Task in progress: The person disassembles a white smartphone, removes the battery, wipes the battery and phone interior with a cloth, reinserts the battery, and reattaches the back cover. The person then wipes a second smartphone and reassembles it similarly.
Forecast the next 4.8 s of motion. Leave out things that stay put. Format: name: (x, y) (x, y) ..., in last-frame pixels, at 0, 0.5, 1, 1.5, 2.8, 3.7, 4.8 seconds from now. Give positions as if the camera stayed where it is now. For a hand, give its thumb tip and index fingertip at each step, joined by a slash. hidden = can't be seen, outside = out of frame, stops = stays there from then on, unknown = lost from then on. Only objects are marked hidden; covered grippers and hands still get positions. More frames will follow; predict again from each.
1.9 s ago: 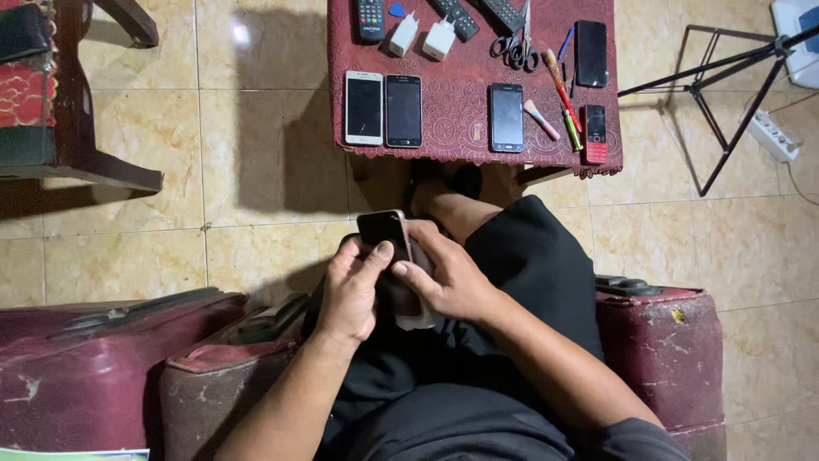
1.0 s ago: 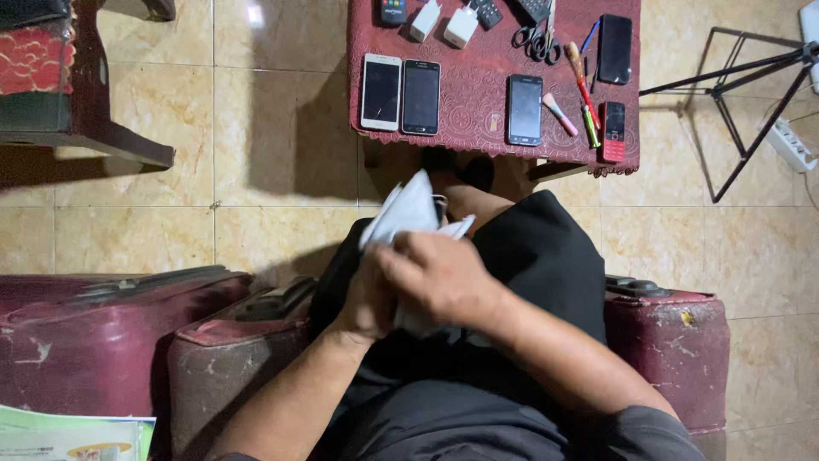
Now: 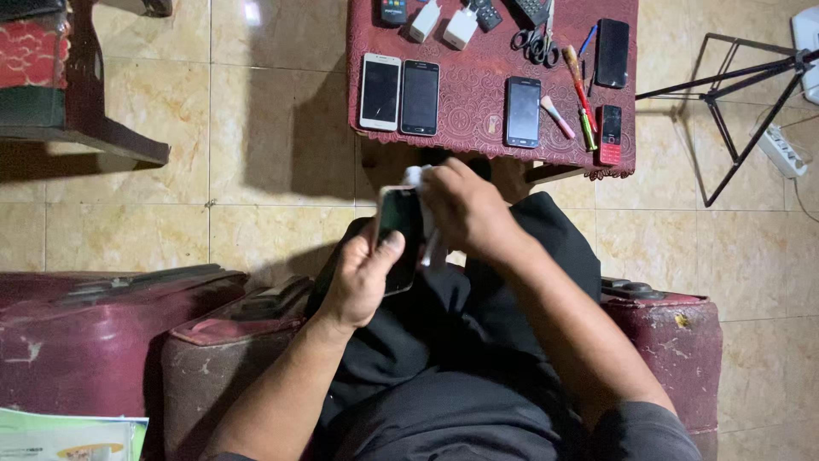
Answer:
gold smartphone body: (398, 237) (340, 200) (349, 211) (370, 222) (471, 241) (451, 215) (451, 216)
white cloth: (427, 218) (391, 242) (415, 240) (544, 270) (617, 333) stops
left hand: (397, 232)/(415, 232) (326, 192)/(356, 184) (321, 197)/(369, 194) (353, 204)/(390, 201) (488, 266)/(485, 215) (468, 229)/(463, 212) (453, 216)/(450, 223)
right hand: (423, 198)/(423, 179) (390, 277)/(387, 240) (419, 268)/(412, 241) (576, 288)/(572, 266) (491, 244)/(479, 221) (473, 209)/(450, 189) (460, 221)/(452, 179)

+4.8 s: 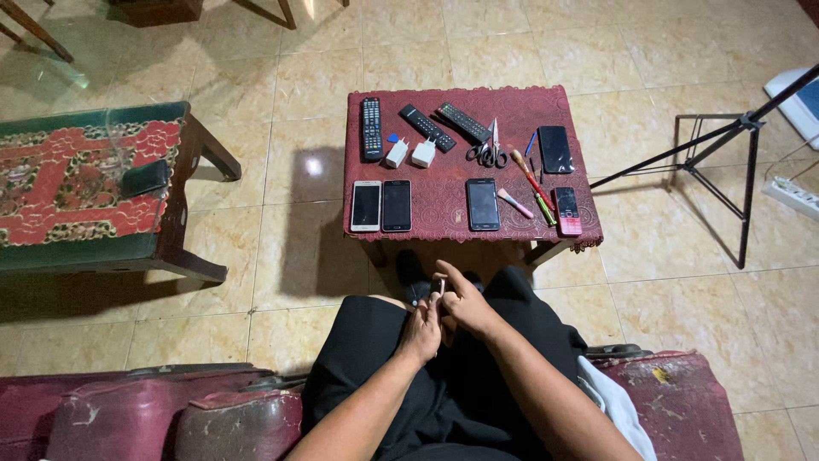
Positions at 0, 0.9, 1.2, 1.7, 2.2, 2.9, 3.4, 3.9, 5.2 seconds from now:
gold smartphone body: (439, 295) (424, 294) (421, 276) (412, 252) (400, 258) (409, 250) (410, 247) (433, 283) (435, 272)
left hand: (435, 294)/(441, 302) (433, 290)/(433, 288) (432, 271)/(429, 273) (418, 244)/(404, 252) (399, 242)/(406, 257) (397, 239)/(414, 246) (419, 247)/(416, 249) (434, 263)/(442, 268) (446, 270)/(443, 253)
right hand: (448, 298)/(438, 263) (435, 313)/(421, 285) (436, 299)/(425, 273) (429, 281)/(418, 261) (424, 288)/(413, 270) (413, 283)/(429, 245) (416, 280)/(420, 247) (447, 277)/(437, 256) (450, 257)/(440, 245)

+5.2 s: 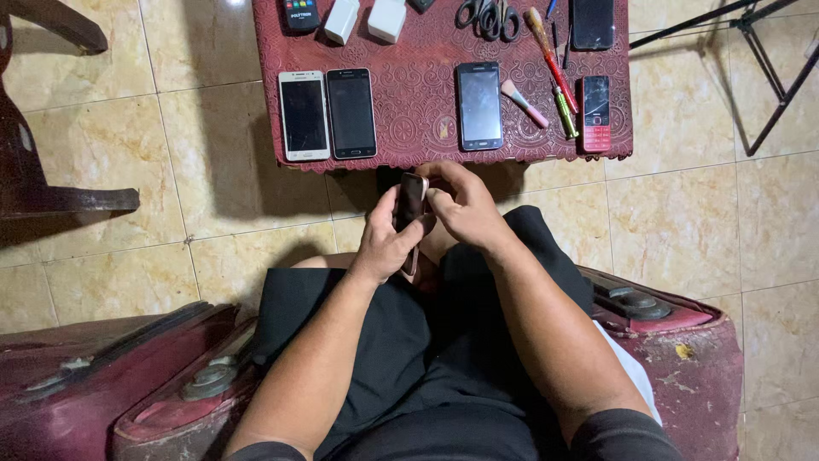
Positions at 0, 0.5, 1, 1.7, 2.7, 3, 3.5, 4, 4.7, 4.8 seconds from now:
gold smartphone body: (412, 218) (412, 217) (403, 220) (377, 205) (364, 213) (359, 201) (359, 206) (359, 213) (371, 212) (374, 212)
left hand: (428, 218)/(423, 186) (430, 218)/(421, 186) (405, 199)/(409, 190) (394, 199)/(382, 189) (354, 181)/(361, 190) (363, 182)/(364, 187) (353, 178)/(356, 186) (331, 175)/(362, 188) (368, 182)/(377, 186) (374, 184)/(379, 184)
right hand: (433, 193)/(418, 174) (430, 198)/(417, 171) (416, 209)/(403, 173) (403, 223)/(389, 191) (400, 244)/(382, 222) (400, 248)/(379, 219) (389, 257)/(381, 224) (386, 254)/(380, 225) (393, 252)/(382, 224) (395, 253)/(383, 223)

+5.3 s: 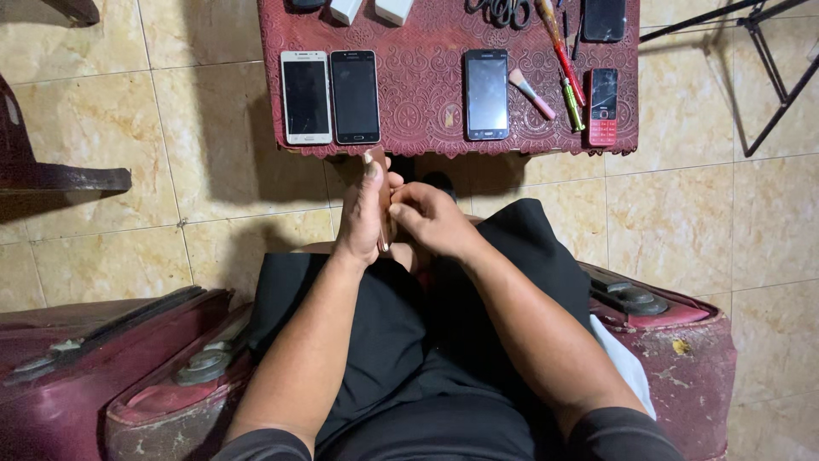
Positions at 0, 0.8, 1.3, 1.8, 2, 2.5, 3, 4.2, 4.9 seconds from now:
gold smartphone body: (381, 200) (403, 212) (392, 212) (388, 221) (388, 222) (389, 224) (389, 221) (363, 200) (367, 196)
gold phone back cover: (384, 200) (405, 212) (393, 212) (388, 221) (388, 222) (389, 224) (389, 221) (363, 200) (369, 196)
left hand: (369, 167)/(390, 163) (398, 185)/(421, 169) (367, 174)/(418, 177) (353, 167)/(423, 196) (355, 167)/(424, 200) (358, 173)/(421, 195) (367, 177)/(419, 194) (322, 163)/(381, 170) (359, 168)/(367, 151)
right hand: (393, 211)/(391, 208) (427, 167)/(421, 172) (425, 175)/(418, 175) (428, 183)/(419, 183) (427, 185)/(421, 185) (423, 193)/(421, 191) (414, 208)/(405, 188) (395, 230)/(389, 214) (382, 243)/(374, 204)

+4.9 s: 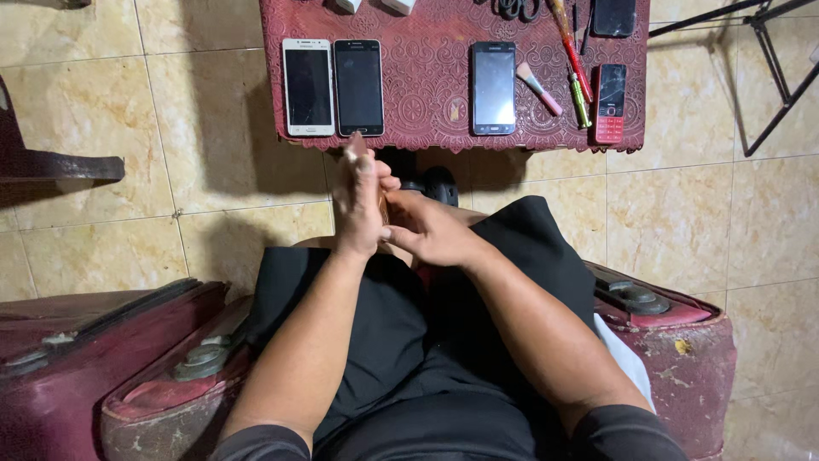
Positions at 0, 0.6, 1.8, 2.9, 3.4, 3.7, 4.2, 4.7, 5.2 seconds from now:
gold smartphone body: (370, 190) (383, 185) (376, 184) (415, 241) (439, 310) (443, 315) (426, 282) (405, 269) (395, 276)
left hand: (363, 160)/(371, 143) (395, 173)/(390, 164) (400, 171)/(376, 167) (439, 247)/(414, 224) (443, 354)/(449, 279) (464, 355)/(447, 272) (457, 320)/(419, 241) (426, 276)/(419, 239) (421, 280)/(399, 239)
right hand: (385, 238)/(377, 197) (400, 219)/(387, 191) (397, 233)/(388, 198) (426, 293)/(422, 251) (459, 331)/(453, 282) (466, 337)/(455, 288) (453, 291)/(444, 245) (429, 297)/(422, 271) (416, 306)/(411, 286)

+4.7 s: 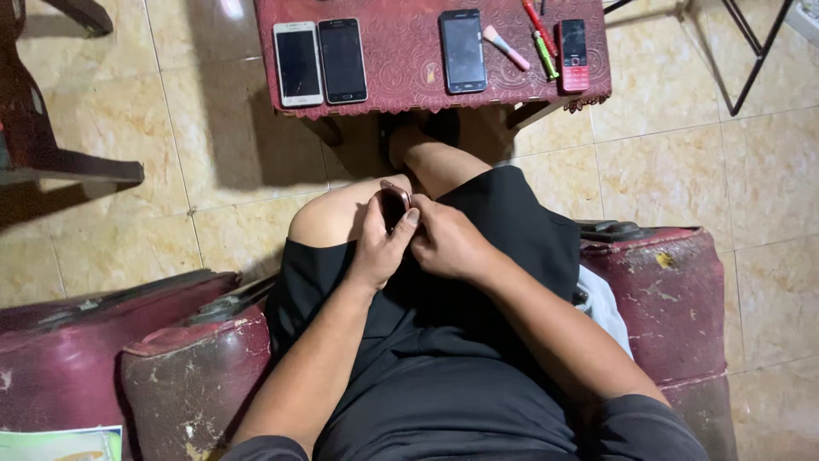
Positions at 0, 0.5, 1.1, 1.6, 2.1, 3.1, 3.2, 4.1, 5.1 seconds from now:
gold smartphone body: (395, 210) (386, 209) (378, 210) (373, 205) (348, 203) (340, 196) (339, 197) (346, 190) (317, 204)
gold phone back cover: hidden hidden (382, 210) (379, 203) (411, 175) (410, 55) (410, 55) (390, 42) (371, 61)
left hand: (413, 213)/(407, 189) (408, 212)/(388, 185) (399, 208)/(377, 190) (389, 197)/(381, 184) (324, 169)/(357, 168) (304, 155)/(359, 165) (302, 156)/(358, 166) (314, 149)/(363, 160) (268, 166)/(337, 165)
right hand: (417, 231)/(410, 208) (404, 231)/(399, 211) (422, 247)/(414, 233) (401, 236)/(400, 218) (437, 193)/(431, 199) (449, 90)/(447, 86) (460, 117)/(458, 115) (391, 133)/(394, 87) (595, 378)/(584, 328)

